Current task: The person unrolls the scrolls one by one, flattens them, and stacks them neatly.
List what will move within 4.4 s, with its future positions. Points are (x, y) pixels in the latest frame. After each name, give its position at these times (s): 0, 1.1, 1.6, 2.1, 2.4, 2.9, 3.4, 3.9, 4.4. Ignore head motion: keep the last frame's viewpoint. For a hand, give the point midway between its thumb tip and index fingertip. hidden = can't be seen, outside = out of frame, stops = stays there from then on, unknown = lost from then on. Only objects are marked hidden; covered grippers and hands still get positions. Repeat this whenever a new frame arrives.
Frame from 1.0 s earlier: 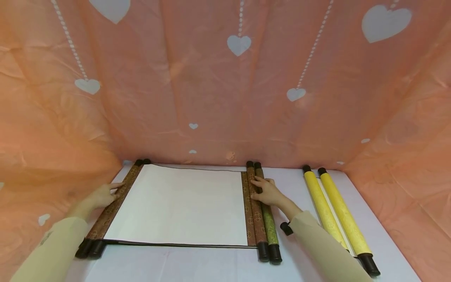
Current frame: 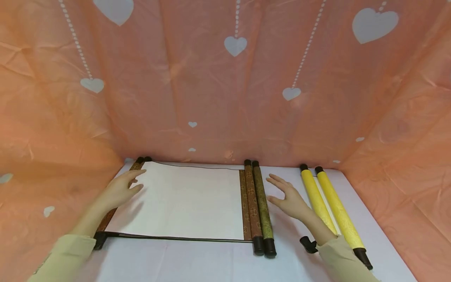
yellow scroll with black ends: (329, 209) (329, 209) (329, 209) (326, 208) (325, 209) (322, 206) (316, 192) (295, 177) (257, 176)
left hand: (142, 178) (286, 191) (314, 210) (318, 213) (318, 213) (317, 209) (310, 193) (289, 181) (249, 177)
right hand: (265, 188) (335, 202) (335, 206) (330, 207) (328, 208) (326, 207) (321, 193) (300, 180) (261, 182)

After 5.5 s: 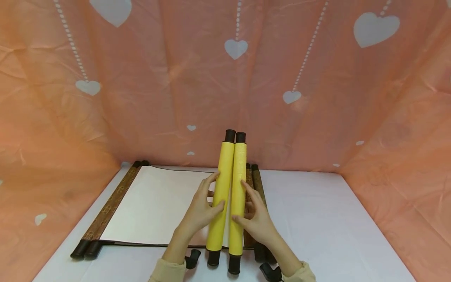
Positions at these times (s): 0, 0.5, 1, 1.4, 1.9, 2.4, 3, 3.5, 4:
left hand: (220, 187) (218, 190) (213, 190) (209, 190) (209, 191) (205, 190) (201, 188) (204, 188) (198, 192)
right hand: (234, 198) (235, 200) (235, 198) (239, 197) (240, 198) (241, 197) (249, 196) (249, 194) (255, 197)

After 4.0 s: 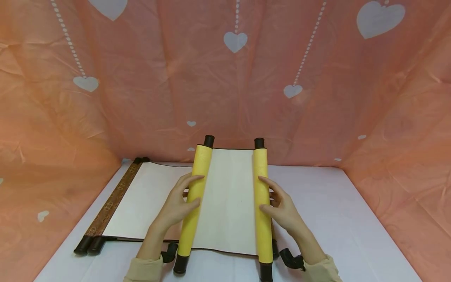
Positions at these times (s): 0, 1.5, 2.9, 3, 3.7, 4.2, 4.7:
left hand: (199, 188) (191, 187) (184, 185) (182, 184) (183, 183) (175, 183) (175, 184)
right hand: (256, 192) (274, 190) (284, 188) (286, 188) (286, 188) (295, 188) (290, 187)

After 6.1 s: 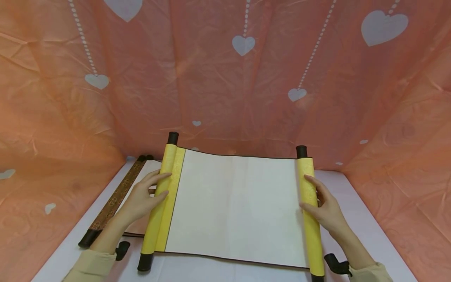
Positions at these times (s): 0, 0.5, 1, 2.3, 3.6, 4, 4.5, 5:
yellow scroll with black ends: (236, 206) (235, 207) (234, 207) (229, 210) (193, 207) (182, 206) (175, 200) (175, 201)
left hand: (167, 183) (161, 184) (158, 184) (151, 183) (125, 182) (119, 183) (114, 179) (115, 181)
right hand: (300, 189) (304, 189) (302, 190) (301, 192) (265, 186) (253, 183) (243, 178) (240, 182)

